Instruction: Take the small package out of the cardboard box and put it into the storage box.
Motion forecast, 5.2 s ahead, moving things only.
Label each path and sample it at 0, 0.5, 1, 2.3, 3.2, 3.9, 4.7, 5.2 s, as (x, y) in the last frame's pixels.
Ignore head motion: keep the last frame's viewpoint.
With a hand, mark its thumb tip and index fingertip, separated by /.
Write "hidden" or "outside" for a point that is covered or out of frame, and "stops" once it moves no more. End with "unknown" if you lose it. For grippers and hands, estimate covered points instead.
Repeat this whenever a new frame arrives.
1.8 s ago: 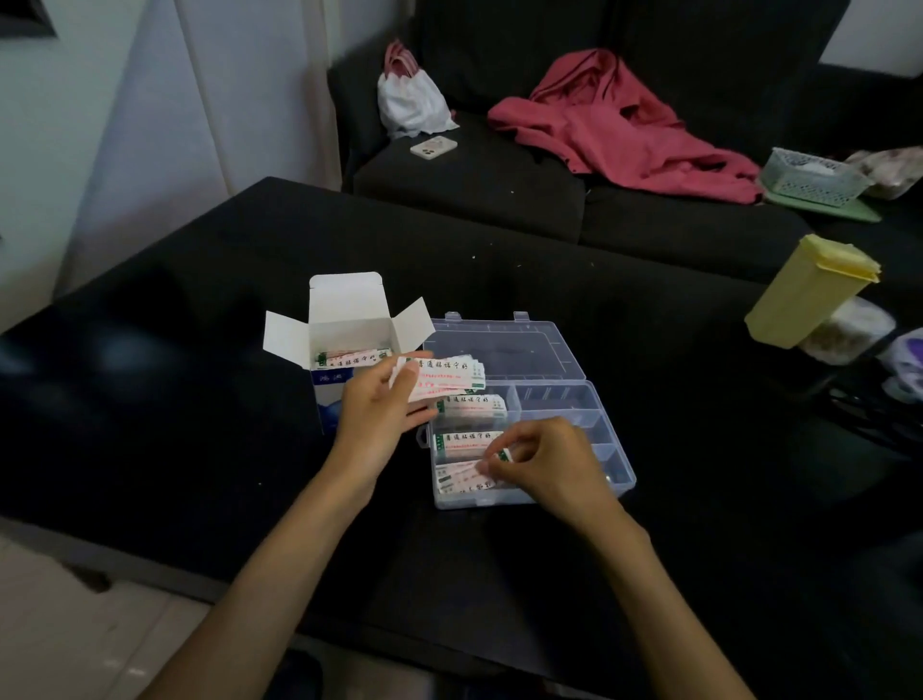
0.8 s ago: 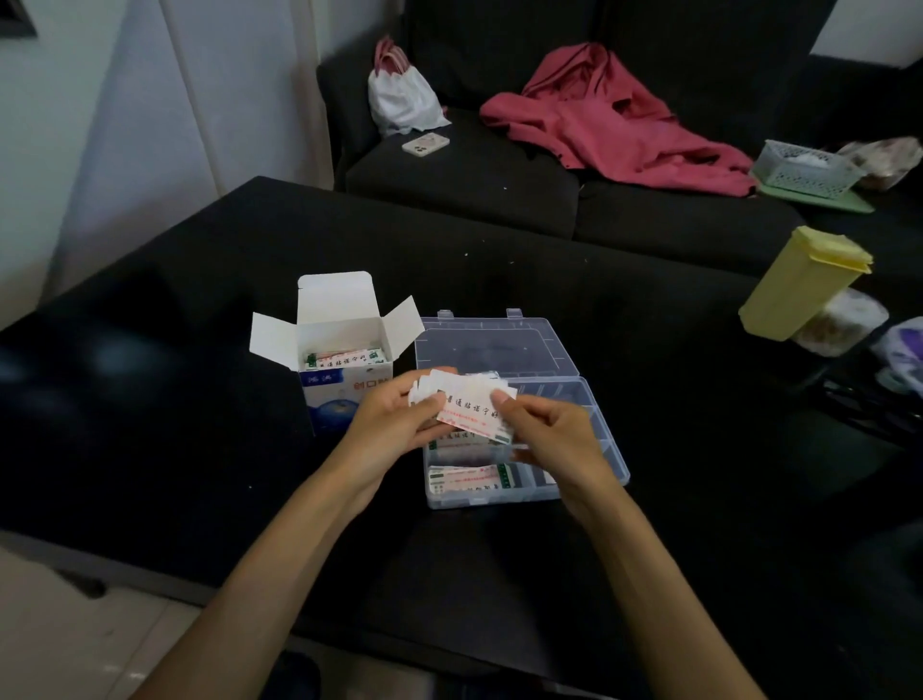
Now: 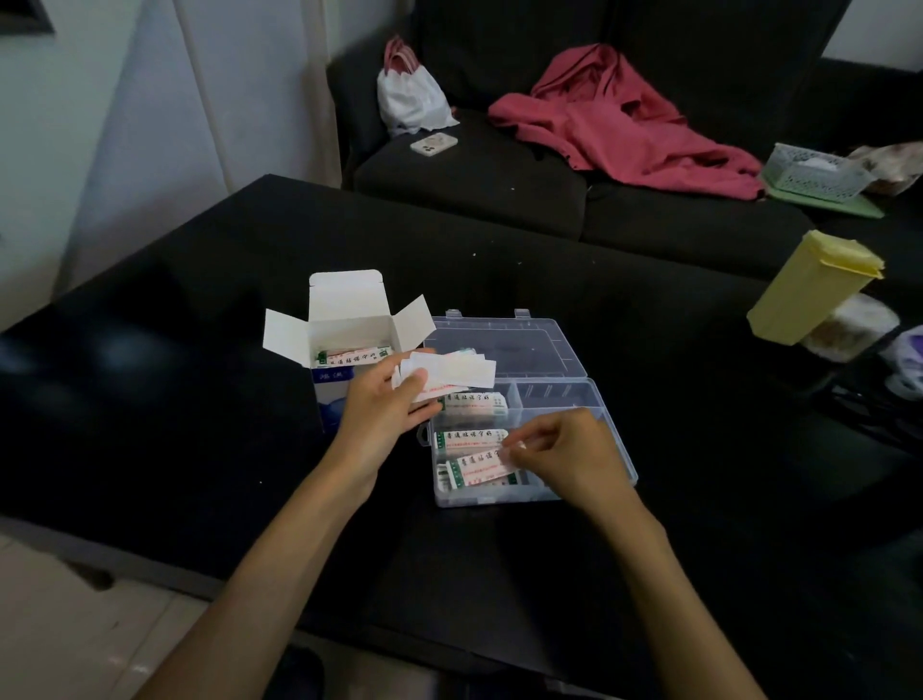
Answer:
stack of wrapped bandages: (447, 372) (447, 376) (450, 379) (443, 373) (445, 375) (467, 390) (461, 408) (421, 369)
small bandage packet with green ends: hidden hidden hidden (461, 469) (471, 476) (480, 480) stops
left hand: (425, 366)/(436, 346) (424, 373)/(430, 350) (427, 376)/(441, 357) (422, 372)/(435, 352) (422, 375)/(436, 354) (459, 393)/(462, 379) (468, 401)/(468, 378) (421, 368)/(421, 346)
right hand: (498, 452)/(501, 452) (486, 469)/(491, 459) (504, 451)/(501, 461) (459, 453)/(457, 447) (488, 471)/(504, 455) (531, 377)/(531, 367) (508, 401)/(513, 387) (501, 459)/(499, 445)

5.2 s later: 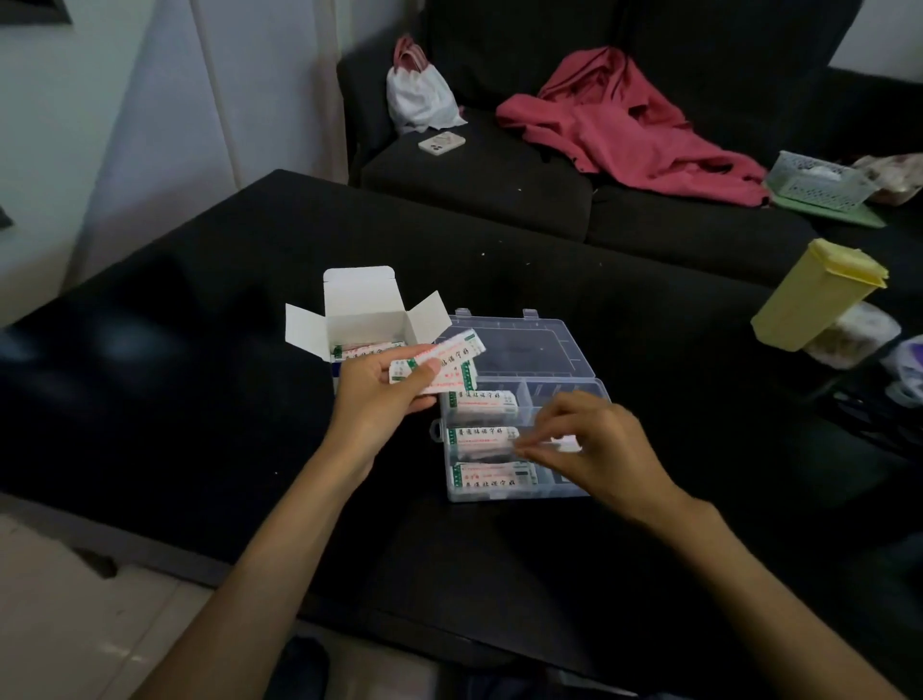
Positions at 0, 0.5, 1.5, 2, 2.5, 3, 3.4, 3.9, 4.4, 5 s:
stack of wrapped bandages: (437, 365) (434, 364) (495, 367) (492, 379) (495, 418) (489, 435) (490, 439) (492, 437) (491, 438) (483, 441)
left hand: (437, 364)/(437, 343) (435, 360)/(436, 340) (469, 379)/(465, 348) (475, 376)/(493, 366) (475, 404)/(485, 385) (458, 420)/(475, 405) (461, 424)/(484, 417) (465, 418)/(477, 409) (466, 418)/(477, 403) (477, 454)/(479, 447)
right hand: (515, 455)/(512, 442) (511, 474)/(498, 468) (534, 367)/(524, 374) (507, 377)/(534, 363) (511, 411)/(507, 403) (504, 425)/(511, 423) (509, 428)/(538, 431) (507, 424)/(537, 421) (504, 431)/(531, 432) (509, 476)/(513, 459)

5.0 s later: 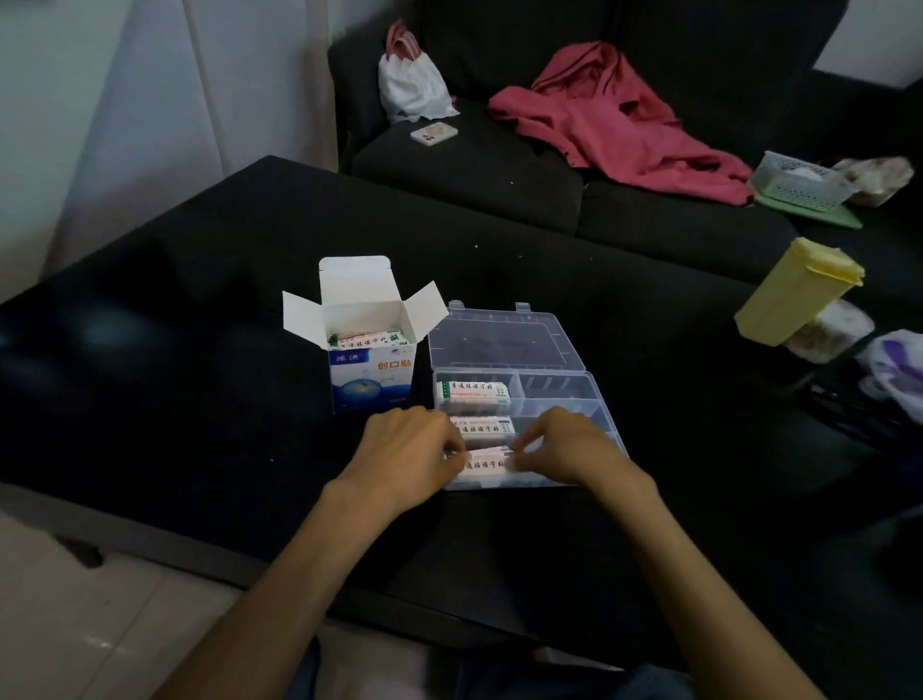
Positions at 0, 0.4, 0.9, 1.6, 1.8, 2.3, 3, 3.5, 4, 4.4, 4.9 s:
stack of wrapped bandages: hidden hidden hidden hidden hidden hidden hidden (368, 359) (358, 368) (357, 339) (392, 302)
left hand: (472, 441)/(474, 436) (467, 449)/(476, 444) (467, 449)/(477, 444) (482, 449)/(494, 441) (485, 448)/(491, 439) (483, 452)/(492, 447) (426, 318)/(422, 333) (322, 349)/(327, 333) (323, 366)/(326, 344) (315, 343)/(314, 330) (299, 275)/(294, 273)
right hand: (503, 464)/(507, 447) (521, 445)/(528, 419) (527, 440)/(527, 410) (508, 450)/(523, 440) (503, 455)/(518, 447) (507, 446)/(516, 438) (490, 367)/(490, 363) (427, 389)/(402, 362) (370, 377)/(371, 357) (361, 337)/(360, 332) (400, 303)/(388, 305)

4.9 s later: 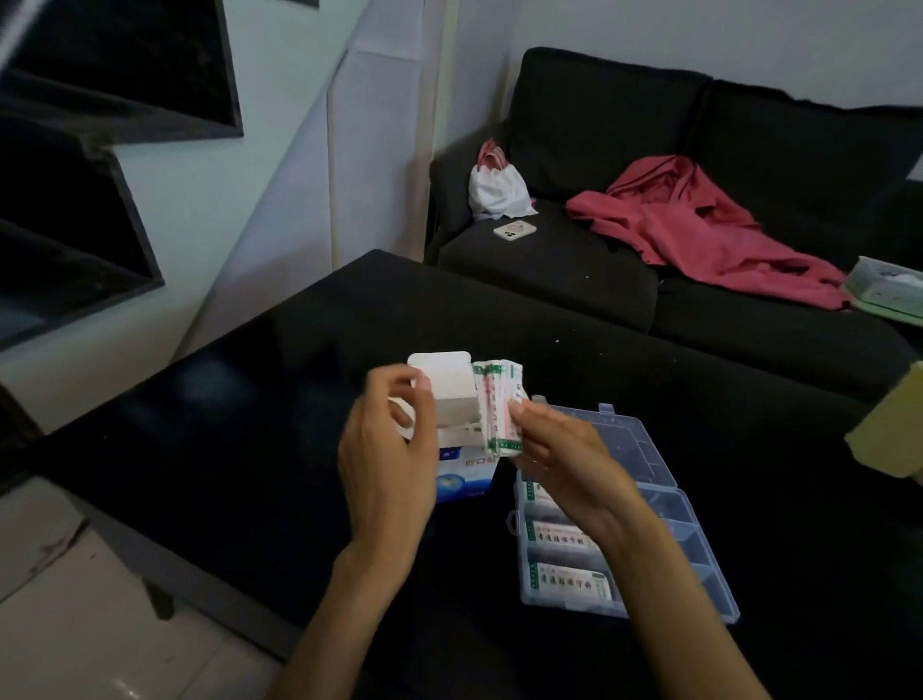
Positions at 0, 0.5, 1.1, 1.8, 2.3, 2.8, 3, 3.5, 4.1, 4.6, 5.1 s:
stack of wrapped bandages: (499, 407) (561, 468) (558, 472) (512, 442) (512, 442) (516, 449) (516, 448) (541, 467) (552, 462) (561, 463) (507, 436)
few bandage packets with green ends: hidden hidden hidden (588, 514) (562, 530) (561, 531) (569, 534) (569, 534) (569, 534) (569, 534) hidden
few bandage packets with green ends: hidden hidden hidden hidden hidden hidden hidden hidden hidden (597, 469) (557, 509)
left hand: (428, 382)/(421, 378) (555, 467)/(578, 463) (556, 475)/(564, 457) (514, 449)/(521, 422) (514, 448)/(518, 422) (521, 453)/(525, 425) (519, 451)/(526, 426) (551, 476)/(552, 451) (560, 470)/(562, 445) (554, 461)/(568, 449) (500, 437)/(514, 421)
right hand: (508, 410)/(493, 408) (571, 471)/(568, 460) (575, 478)/(574, 473) (586, 516)/(579, 498) (566, 523)/(555, 518) (559, 517)/(567, 516) (619, 513)/(635, 522) (597, 454)/(597, 479) (575, 469)/(569, 468) (581, 465)/(573, 466) (571, 495)/(551, 495)

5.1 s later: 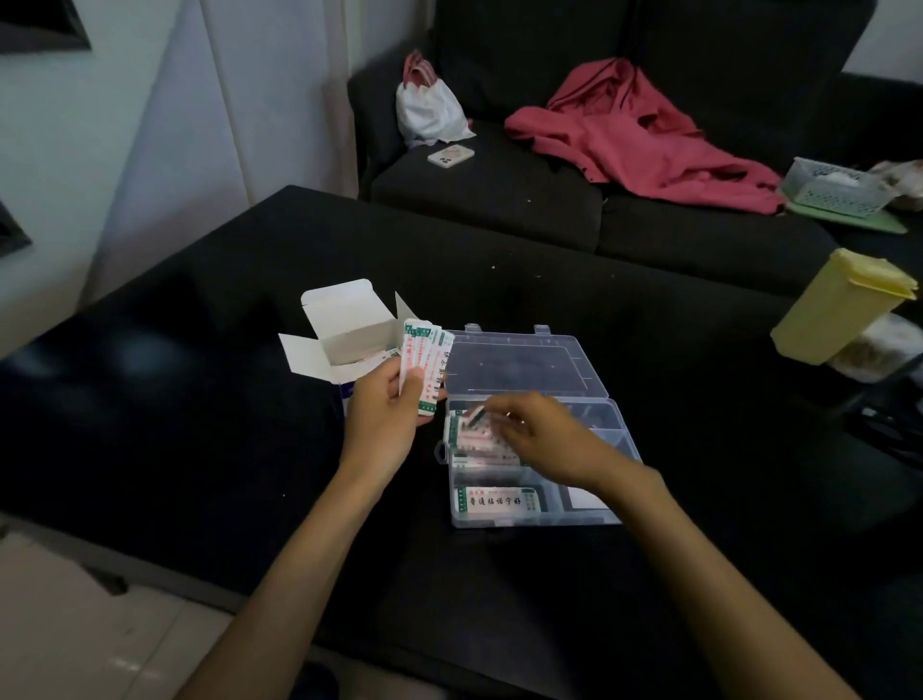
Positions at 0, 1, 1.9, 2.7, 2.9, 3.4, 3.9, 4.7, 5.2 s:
stack of wrapped bandages: (424, 365) (426, 368) (448, 378) (471, 395) (436, 377) (430, 376) (441, 386) (502, 396) (492, 450)
few bandage packets with green ends: (483, 433) (474, 458) (491, 456) (491, 456) (491, 456) hidden hidden hidden hidden
few bandage packets with green ends: hidden hidden hidden (495, 409) (517, 418) (499, 441) (486, 458) (491, 458) hidden
left hand: (415, 367)/(431, 349) (417, 367)/(423, 346) (442, 380)/(460, 365) (475, 399)/(488, 394) (438, 374)/(454, 359) (431, 371)/(445, 354) (444, 382)/(460, 371) (461, 367)/(468, 366) (467, 429)/(476, 418)
right hand: (497, 418)/(479, 420) (462, 453)/(468, 437) (507, 390)/(540, 426) (504, 404)/(494, 401) (532, 409)/(528, 395) (513, 426)/(524, 410) (497, 445)/(499, 441) (535, 404)/(525, 391) (513, 445)/(505, 427)

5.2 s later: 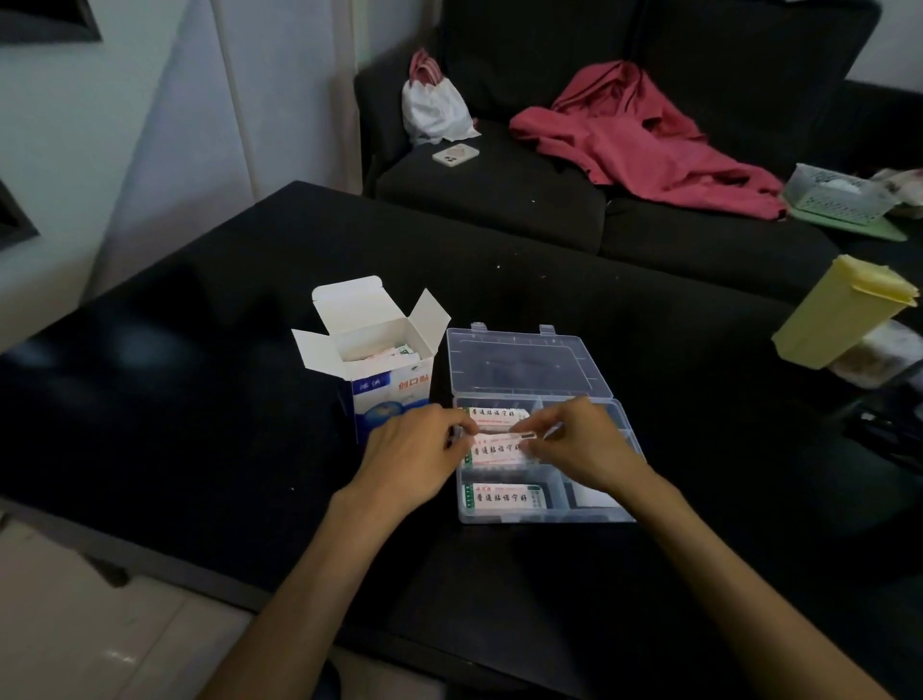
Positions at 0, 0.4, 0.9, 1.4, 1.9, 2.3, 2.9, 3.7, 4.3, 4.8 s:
white and blue cardboard box: (381, 367) (381, 367) (381, 367) (381, 367) (381, 367) (381, 367) (381, 367) (381, 367) (389, 372) (396, 380)
left hand: (475, 426)/(483, 415) (481, 427)/(484, 409) (487, 436)/(481, 427) (479, 437)/(475, 430) (478, 438)/(472, 440) (476, 438)/(472, 438) (474, 438)/(475, 436) (485, 408)/(483, 408) (346, 376)/(351, 368) (359, 397)/(364, 392)
right hand: (520, 443)/(512, 425) (517, 445)/(520, 445) (517, 447)/(529, 441) (525, 448)/(546, 467) (522, 447)/(551, 475) (517, 428)/(505, 426) (522, 419)/(549, 433) (536, 407)/(549, 434) (416, 395)/(425, 390) (395, 403)/(393, 381)

